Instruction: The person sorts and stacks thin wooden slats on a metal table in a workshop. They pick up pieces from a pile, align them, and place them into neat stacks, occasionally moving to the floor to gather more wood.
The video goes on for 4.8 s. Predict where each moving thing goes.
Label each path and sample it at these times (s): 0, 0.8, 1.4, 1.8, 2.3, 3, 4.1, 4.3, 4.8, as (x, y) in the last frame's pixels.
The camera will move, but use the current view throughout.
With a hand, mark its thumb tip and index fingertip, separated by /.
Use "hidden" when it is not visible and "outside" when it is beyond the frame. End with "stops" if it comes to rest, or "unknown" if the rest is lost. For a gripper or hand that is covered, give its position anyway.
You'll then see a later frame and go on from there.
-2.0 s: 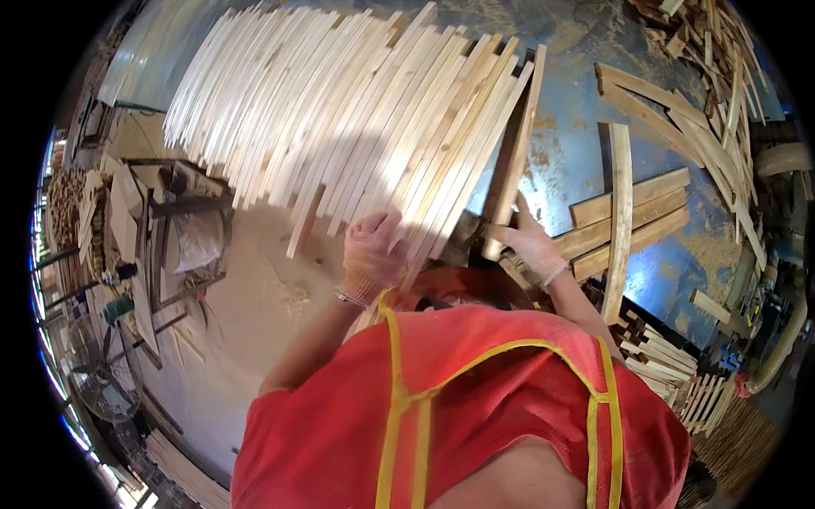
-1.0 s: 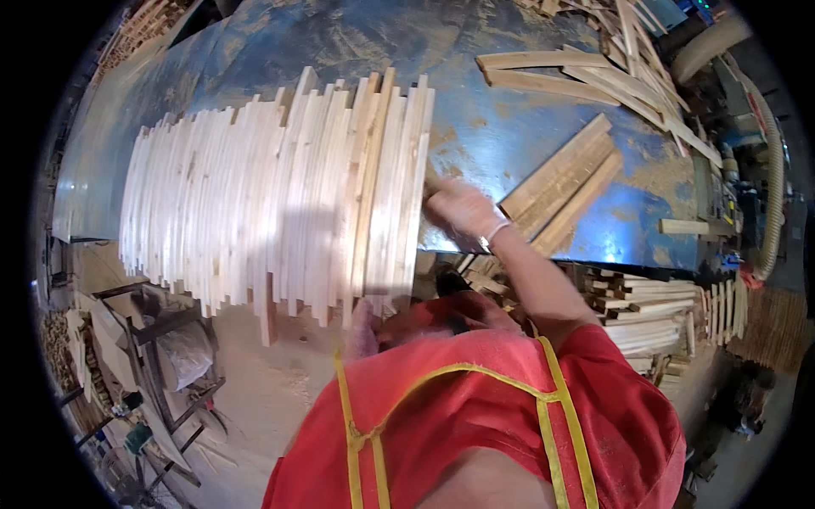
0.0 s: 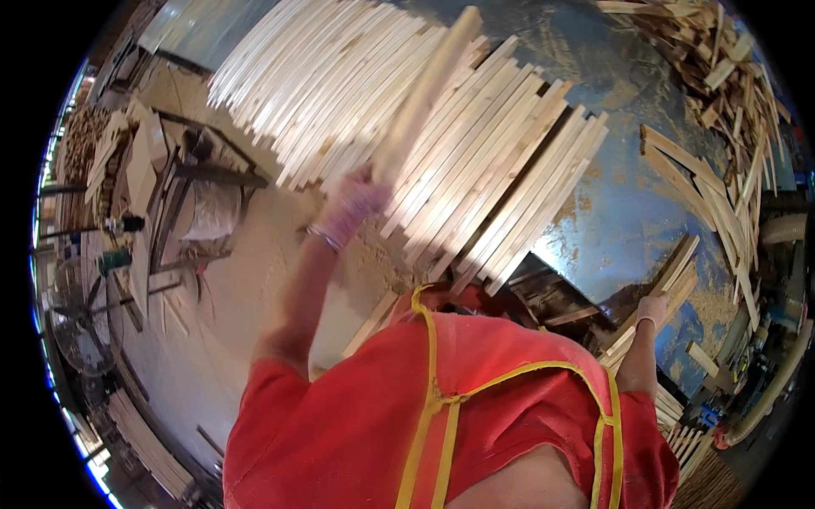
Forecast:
bundle of pale wooden slats: (497, 172) (537, 177) (547, 180) (588, 131) (663, 146) (579, 182) (524, 161) stops
long pale slat: (420, 102) (460, 108) stops
left hand: (391, 188)/(388, 169) (456, 246)/(459, 256) (529, 156)/(491, 136) (580, 122)/(527, 72) (641, 171)/(570, 51) (486, 162)/(490, 105) (348, 63)/(350, 57) (419, 43)/(430, 23) (274, 151)/(269, 155)
right hand: (648, 296)/(659, 291) (592, 191)/(594, 185) (600, 174)/(600, 169) (658, 151)/(662, 141) (734, 235)/(740, 218) (640, 240)/(639, 226) (527, 230)/(558, 206) stops

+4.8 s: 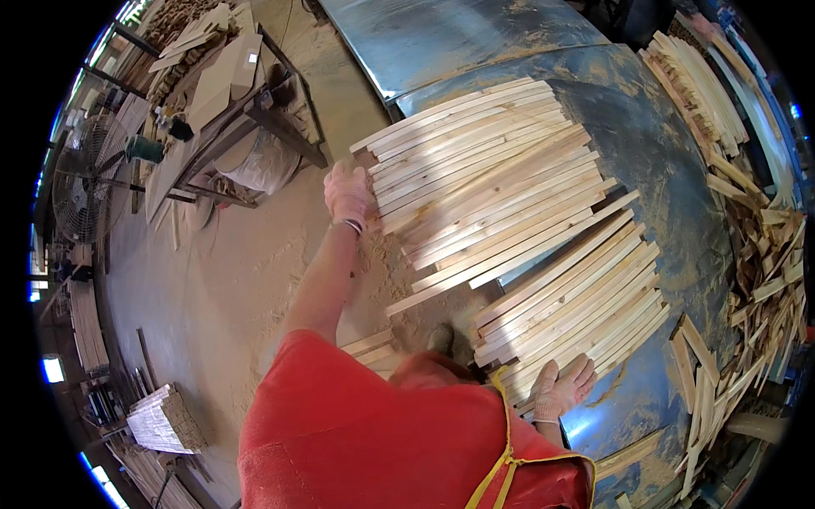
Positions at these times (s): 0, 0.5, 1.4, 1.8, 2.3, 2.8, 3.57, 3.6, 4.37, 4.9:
bundle of pale wooden slats: (573, 305) (574, 306) (552, 306) (552, 295) stops
pair of tan planks: (628, 456) (628, 456) (628, 456) (628, 456) (607, 465) (617, 429) (606, 363) (607, 364) (605, 358) (646, 368)
light brown slat: (439, 108) (453, 120) (475, 155) (482, 143) (487, 160) (496, 168) (479, 177) (479, 177) (479, 177) hidden
left hand: (360, 166)/(352, 165) (373, 106)/(382, 128) (414, 222)/(413, 192) (420, 208)/(416, 193) (428, 216)/(419, 185) (430, 245)/(430, 211) (456, 330)/(460, 337) (454, 332)/(460, 339) (442, 250)/(456, 207) (553, 401)/(578, 355)
right hand: (550, 364)/(587, 358) (551, 364)/(583, 356) (589, 360)/(600, 354) (588, 382)/(600, 374) (566, 466)/(579, 485) (569, 444)/(596, 453) (576, 377)/(592, 367) (582, 376)/(596, 368) (648, 307)/(667, 294) (659, 368)/(671, 339)

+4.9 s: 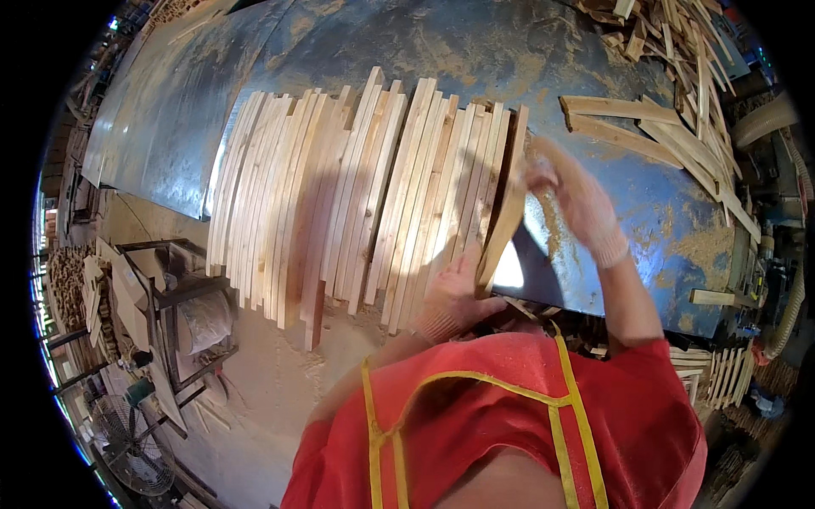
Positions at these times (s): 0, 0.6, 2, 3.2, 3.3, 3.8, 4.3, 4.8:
pair of narrow wooden strips: hidden hidden hidden (702, 100) (707, 117) (703, 141) hidden hidden
left hand: (491, 298)/(470, 241) (374, 107)/(360, 101) (237, 167)/(225, 151) (533, 158)/(531, 140) (532, 158)/(533, 135) (534, 160)/(530, 130) (530, 159)/(532, 130) (563, 147)/(572, 124)
right hand: (537, 184)/(535, 141) (459, 263)/(490, 223) (310, 191)/(321, 171) (694, 137)/(688, 130) (701, 154)/(686, 138) (676, 178)/(658, 162) (698, 187)/(703, 185) (698, 293)/(703, 308)

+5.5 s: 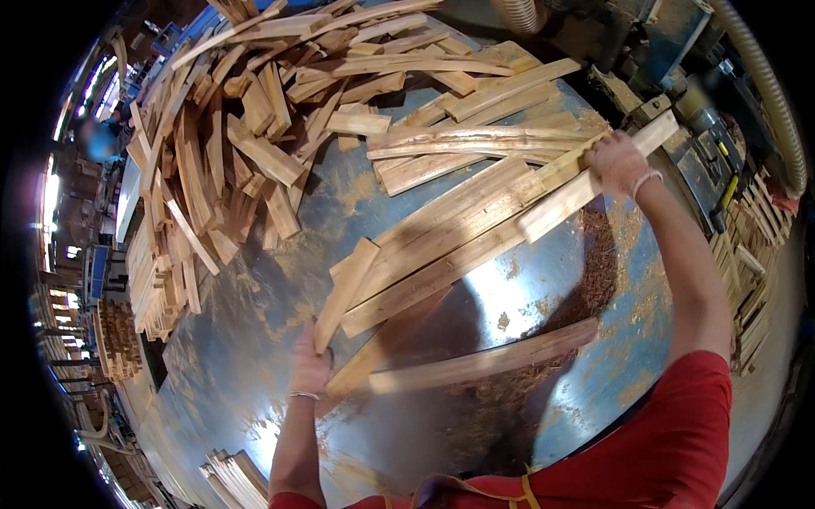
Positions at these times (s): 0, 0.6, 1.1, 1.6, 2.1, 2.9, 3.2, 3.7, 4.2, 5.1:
flat brown slat: (344, 293) (303, 156) (337, 281) (341, 464) (324, 495) (298, 489) (291, 495) (293, 504) (275, 500) outside
pale flat slat: (599, 178) (598, 130) (606, 266) (510, 430) (355, 489) hidden hidden hidden hidden hidden
rough orange-brown plank: hidden (493, 89) (493, 89) (493, 89) (283, 400) (242, 471) (242, 471) (242, 471) (242, 471) outside
smooth tan plank: hidden (506, 106) (506, 106) (506, 106) (282, 391) (234, 472) (234, 472) (234, 472) (233, 468) (237, 451)
thin wooden strip: hidden hidden hidden hidden (486, 411) (486, 411) (486, 395) (271, 233) hidden hidden
left hand: (328, 348)/(311, 319) (333, 133)/(330, 125) (358, 275)/(364, 253) (343, 478)/(343, 453) outside/(317, 498) (300, 506)/(279, 499) (314, 505)/(291, 497) (315, 504)/(295, 496) (298, 508)/(282, 499) outside/(287, 507)
right hand: (600, 177)/(591, 168) (579, 93)/(583, 91) (582, 262)/(587, 234) (501, 430)/(502, 416) (334, 485)/(334, 466) outside (396, 495)/(423, 481) (275, 482)/(269, 458) (295, 484)/(285, 467) outside

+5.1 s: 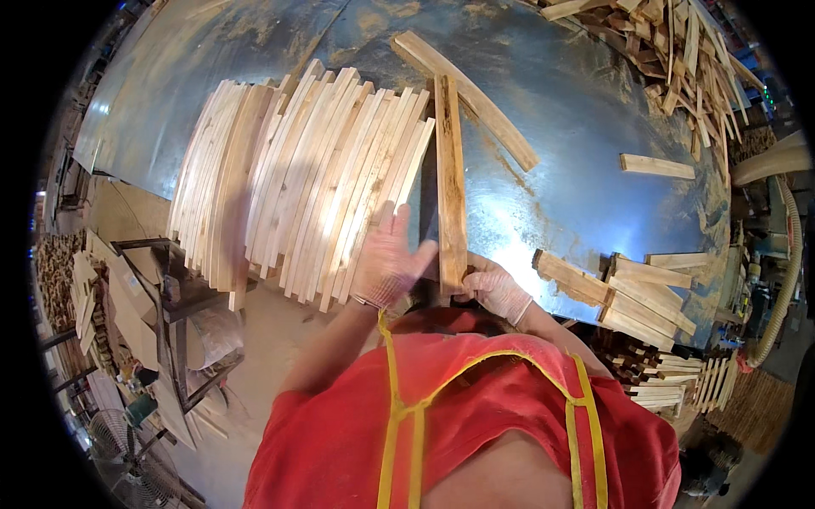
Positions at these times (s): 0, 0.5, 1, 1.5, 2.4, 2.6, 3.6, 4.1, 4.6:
rough orange-brown plank: (450, 185) (647, 17) hidden hidden hidden hidden hidden hidden hidden
smooth tan plank: (469, 97) (469, 97) (467, 89) (456, 191) hidden hidden hidden hidden hidden
brown wooden slat: (573, 277) (573, 277) (573, 277) (573, 277) (588, 286) (601, 283) (439, 209) hidden hidden
pale wooden slat: hidden hidden hidden hidden (635, 327) (650, 315) (672, 292) (662, 292) (691, 308)
tan wooden slat: hidden hidden hidden hidden hidden hidden (640, 276) (640, 276) (669, 280)
left hand: (429, 245)/(407, 214) (494, 219)/(485, 184) (473, 254)/(456, 229) (436, 302)/(429, 290) (553, 281)/(571, 259) (546, 284)/(561, 260) (433, 284)/(427, 248) (591, 276)/(613, 255) (629, 284)/(624, 282)
right hand: (467, 286)/(447, 262) (620, 104)/(617, 90) (499, 158)/(504, 139) (435, 234)/(452, 220) (646, 329)/(640, 338) (661, 319)/(660, 317) (494, 217)/(502, 185) (636, 301)/(647, 300) (666, 310)/(659, 303)

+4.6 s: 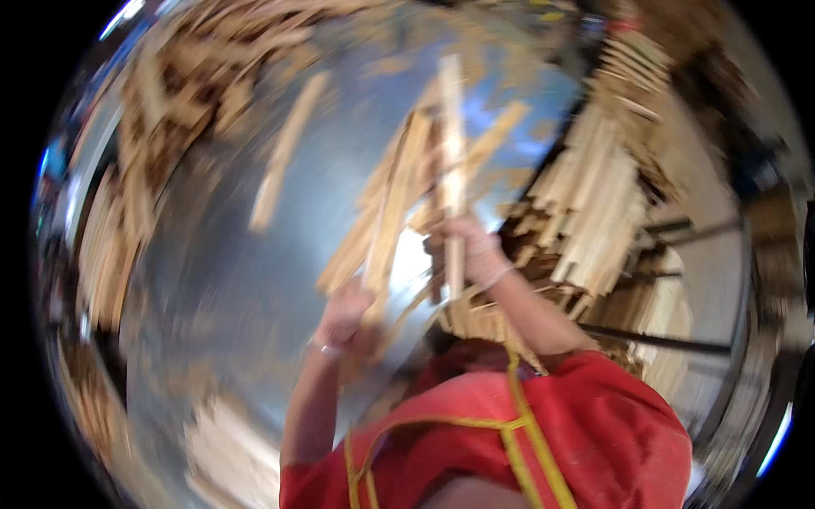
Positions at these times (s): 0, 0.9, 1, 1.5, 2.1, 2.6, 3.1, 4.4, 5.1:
pale wooden slat: (453, 178) (283, 441) (278, 446) hidden hidden hidden hidden hidden hidden
tan wooden slat: (395, 216) (236, 479) (242, 484) hidden hidden hidden hidden hidden hidden
wide tan slat: hidden (372, 223) (372, 223) (372, 223) (339, 148) (282, 161) (271, 345) hidden hidden
light wooden slat: (287, 150) (287, 150) (287, 150) (287, 150) (287, 150) (269, 171) (273, 348) hidden hidden
yellowish wooden slat: (494, 137) (494, 137) (494, 137) (494, 137) (478, 169) (418, 122) (348, 257) hidden hidden
tan wooden slat: hidden (397, 141) (397, 141) (397, 141) (397, 141) (391, 146) (321, 273) (376, 91) (462, 77)
left hand: (374, 297)/(381, 285) (288, 496)/(275, 492) (291, 500)/(278, 497) (280, 406)/(251, 393) (306, 238)/(295, 206) (290, 247)/(266, 228) (341, 414)/(336, 382) (314, 305)/(293, 284) (304, 299)/(280, 280)
right hand: (446, 222)/(436, 226) (306, 458)/(307, 438) (303, 457)/(303, 439) (451, 190)/(472, 166) (462, 163)/(487, 138) (393, 133)/(414, 103) (337, 288)/(338, 242) (418, 130)/(420, 133) (446, 81)/(454, 87)

